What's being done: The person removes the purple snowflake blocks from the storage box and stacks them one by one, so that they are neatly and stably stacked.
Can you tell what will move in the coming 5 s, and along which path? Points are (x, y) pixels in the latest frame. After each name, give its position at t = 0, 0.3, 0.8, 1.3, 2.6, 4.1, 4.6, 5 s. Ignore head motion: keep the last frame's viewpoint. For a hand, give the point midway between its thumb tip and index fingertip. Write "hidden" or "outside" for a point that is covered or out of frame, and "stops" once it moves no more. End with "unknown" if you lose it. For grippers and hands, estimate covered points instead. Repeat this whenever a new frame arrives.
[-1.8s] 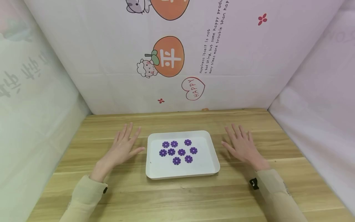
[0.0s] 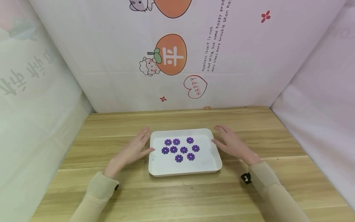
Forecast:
right hand: (217, 134) (213, 134) (209, 136) (205, 138) (201, 145) (200, 148) stops

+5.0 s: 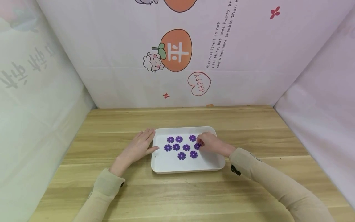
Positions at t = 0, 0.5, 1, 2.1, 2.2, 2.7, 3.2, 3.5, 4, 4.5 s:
purple snowflake block: (198, 146) (198, 146) (198, 147) (203, 143) (204, 142) (209, 141) (215, 140) (218, 140) (224, 140) (230, 139)
right hand: (203, 147) (202, 147) (202, 148) (206, 145) (208, 145) (213, 144) (219, 143) (223, 143) (229, 142) (235, 142)

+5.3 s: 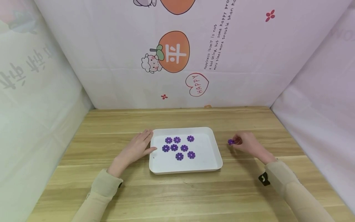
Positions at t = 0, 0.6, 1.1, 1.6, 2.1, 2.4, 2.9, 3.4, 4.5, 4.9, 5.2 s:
right hand: (236, 144) (238, 145) (239, 146) (239, 146) (239, 147) (239, 146) (240, 144) (234, 141) (223, 141) (219, 141) (216, 142)

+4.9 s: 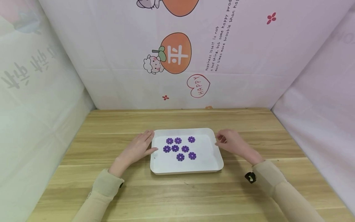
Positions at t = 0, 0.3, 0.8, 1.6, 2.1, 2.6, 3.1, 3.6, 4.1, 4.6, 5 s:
right hand: (220, 142) (217, 143) (211, 146) (205, 150) (202, 152) (198, 153) stops

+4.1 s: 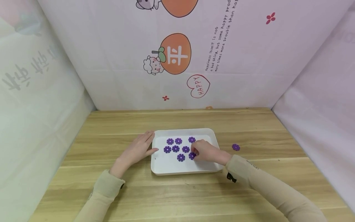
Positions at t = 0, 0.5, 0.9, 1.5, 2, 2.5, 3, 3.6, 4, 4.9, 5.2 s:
purple snowflake block: (192, 156) (192, 156) (192, 156) (193, 155) (194, 154) (196, 153) (198, 150) (204, 148) (208, 145) (219, 142) (222, 142)
right hand: (198, 156) (198, 156) (198, 156) (198, 156) (199, 155) (201, 154) (204, 152) (209, 149) (214, 147) (224, 145) (227, 145)

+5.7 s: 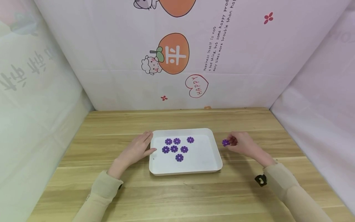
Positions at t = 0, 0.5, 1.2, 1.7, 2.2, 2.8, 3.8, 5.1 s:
purple snowflake block: (226, 142) (230, 142) (233, 143) (235, 144) stops
right hand: (231, 145) (234, 145) (238, 145) stops

